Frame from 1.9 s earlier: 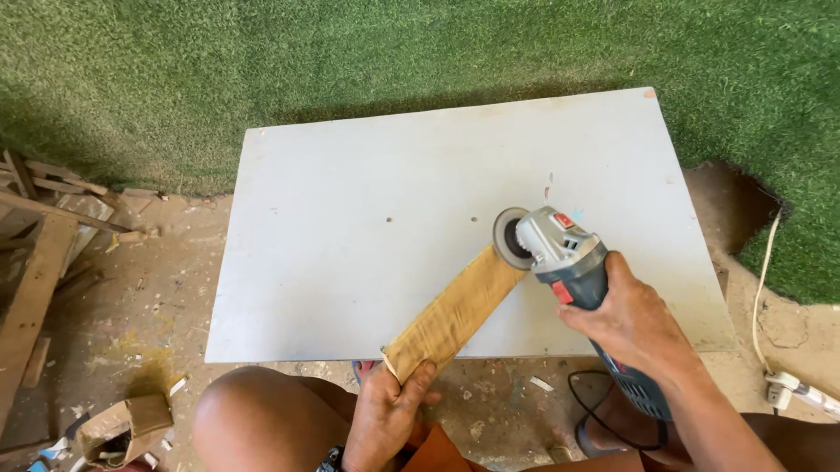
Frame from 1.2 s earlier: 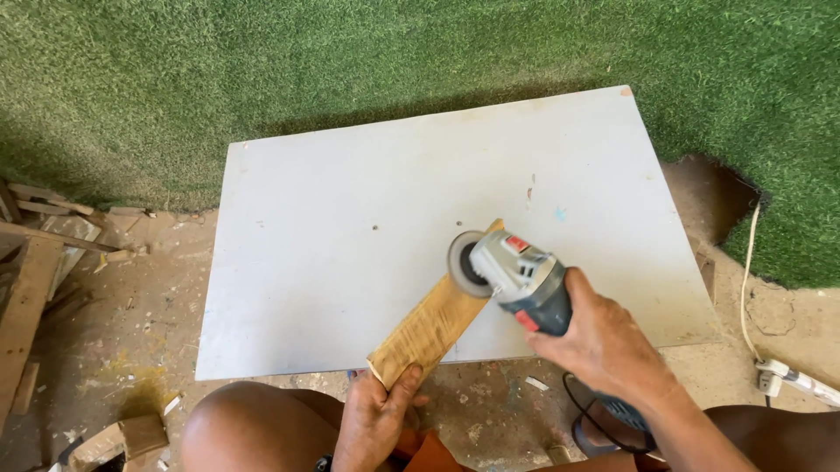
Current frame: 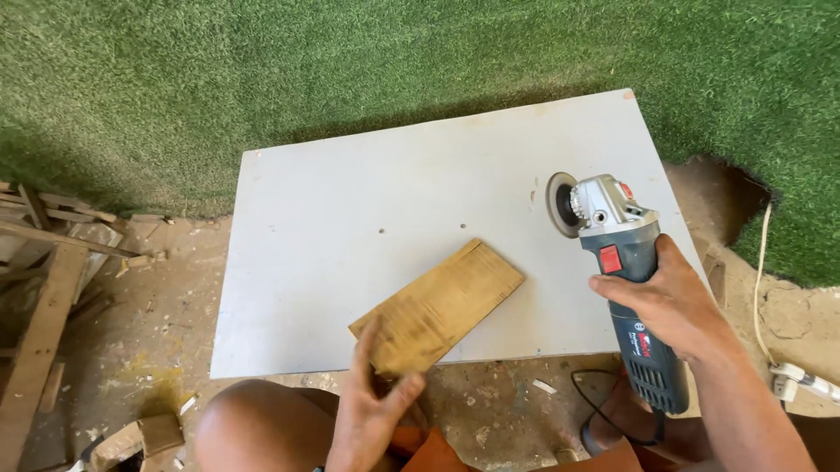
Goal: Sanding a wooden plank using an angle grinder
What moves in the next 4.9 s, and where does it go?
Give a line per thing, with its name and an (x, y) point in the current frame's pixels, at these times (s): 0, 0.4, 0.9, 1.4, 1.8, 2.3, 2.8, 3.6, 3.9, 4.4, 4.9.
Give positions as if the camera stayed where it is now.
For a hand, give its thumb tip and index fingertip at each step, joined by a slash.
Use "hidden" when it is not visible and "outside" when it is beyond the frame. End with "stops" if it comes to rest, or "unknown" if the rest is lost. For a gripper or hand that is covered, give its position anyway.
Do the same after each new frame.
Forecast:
blue and silver angle grinder: (623, 254) (624, 264) (592, 293) (556, 308) (556, 311) (536, 337) (537, 339) (538, 336) (555, 322) (560, 322) (548, 328)
yellowish wooden plank: (437, 308) (438, 320) (451, 266) (454, 279) (454, 269) (472, 248) (471, 248) (470, 247) (468, 248) stops
left hand: (426, 383)/(375, 318) (399, 401)/(382, 328) (404, 329)/(405, 309) (433, 318)/(429, 286) (426, 313)/(433, 272) (429, 310)/(436, 279) (426, 312)/(433, 273) (421, 309)/(432, 270) (425, 306)/(434, 269) (418, 313)/(431, 270) (417, 311)/(427, 268)
right hand: (594, 286)/(619, 253) (594, 298)/(618, 254) (564, 329)/(591, 274) (547, 351)/(578, 308) (545, 354)/(579, 310) (520, 376)/(555, 327) (525, 377)/(557, 322) (526, 375)/(563, 329) (543, 364)/(581, 315) (549, 362)/(590, 316) (538, 371)/(572, 321)

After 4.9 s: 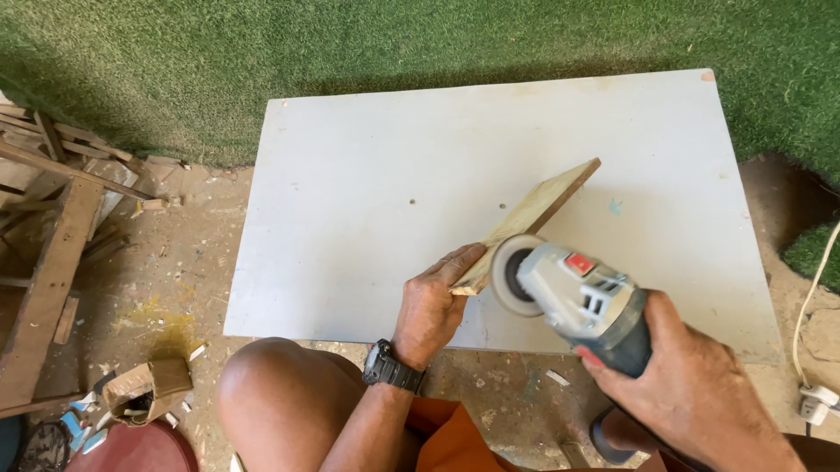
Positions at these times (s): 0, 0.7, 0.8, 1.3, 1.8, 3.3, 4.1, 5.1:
blue and silver angle grinder: (608, 325) (599, 333) (609, 320) (665, 266) (609, 307) (661, 255) (676, 255) (673, 255)
yellowish wooden plank: (524, 223) (527, 232) (528, 231) (516, 242) (517, 235) (512, 247) stops
left hand: (461, 290)/(480, 245) (454, 299)/(482, 254) (456, 297)/(482, 256) (457, 295)/(479, 259) (458, 297)/(477, 256) (464, 294)/(473, 262) (461, 308)/(471, 274) (463, 303)/(476, 268)
right hand: (592, 370)/(637, 320) (585, 376)/(624, 323) (591, 368)/(632, 318) (635, 304)/(689, 267) (593, 353)/(636, 304) (635, 289)/(685, 252) (654, 291)/(703, 266) (654, 294)/(700, 258)

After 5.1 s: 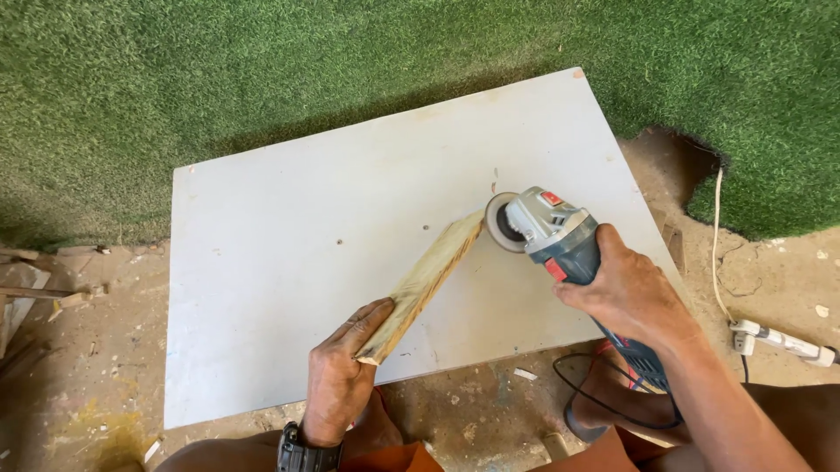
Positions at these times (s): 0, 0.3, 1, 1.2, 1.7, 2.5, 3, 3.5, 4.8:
blue and silver angle grinder: (570, 252) (564, 255) (576, 246) (558, 260) (562, 266) (563, 263) (519, 333) (514, 369) (564, 268)
left hand: (387, 341)/(391, 305) (387, 340)/(390, 305) (389, 346)/(396, 305) (393, 339)/(396, 304) (388, 340)/(393, 302) (389, 337)/(393, 300) (368, 350)/(394, 306) (387, 346)/(394, 310) (378, 350)/(400, 312)
right hand: (560, 292)/(593, 250) (556, 297)/(588, 245) (565, 286)/(603, 246) (552, 309)/(581, 251) (559, 311)/(587, 258) (556, 304)/(589, 254) (519, 377)/(553, 331) (516, 418)/(543, 356) (556, 309)/(589, 266)

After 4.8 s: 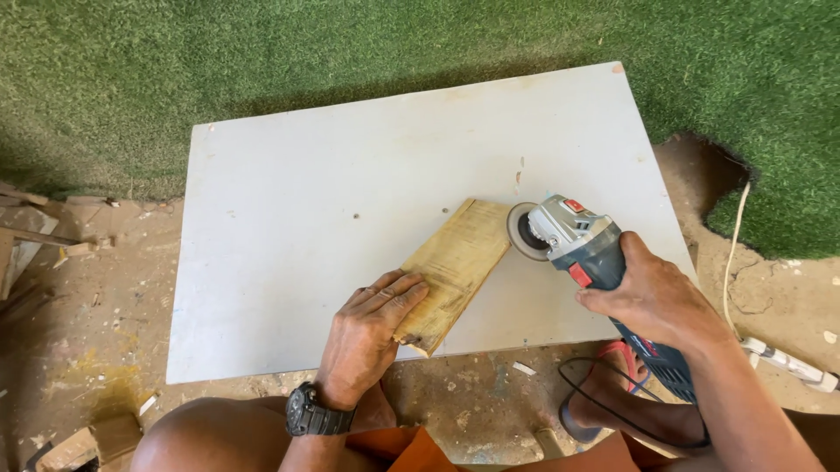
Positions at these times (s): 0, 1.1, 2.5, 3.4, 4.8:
blue and silver angle grinder: (593, 260) (555, 314) (524, 294) (587, 217) (561, 265)
yellowish wooden plank: (454, 273) (443, 252) (459, 234) (452, 254) (444, 246)
left hand: (399, 323)/(425, 287) (396, 302)/(406, 273) (430, 314)/(431, 312) (427, 322)/(429, 326) (400, 310)/(406, 272)
right hand: (582, 299)/(618, 260) (553, 367)/(577, 311) (510, 338)/(544, 287) (562, 255)/(602, 224) (550, 310)/(576, 264)

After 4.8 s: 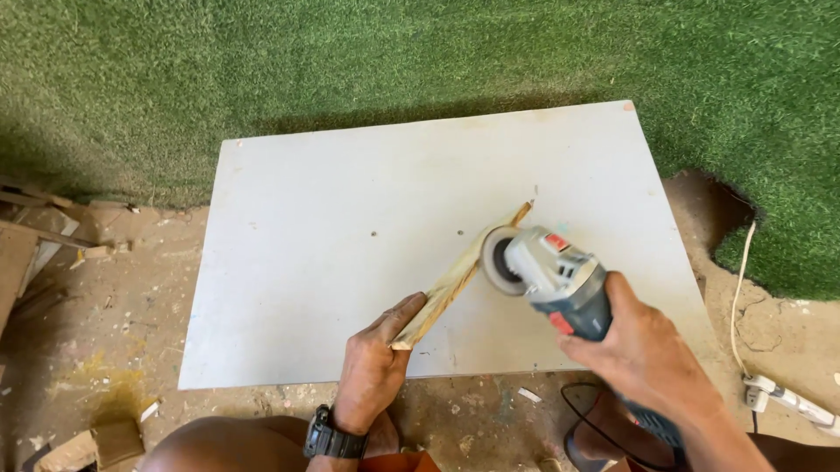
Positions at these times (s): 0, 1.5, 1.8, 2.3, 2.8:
blue and silver angle grinder: (576, 302) (612, 267) (582, 311) (568, 333) (547, 357)
right hand: (564, 347)/(591, 301) (592, 305)/(632, 271) (567, 356)/(598, 314) (554, 379)/(585, 331) (535, 401)/(565, 347)

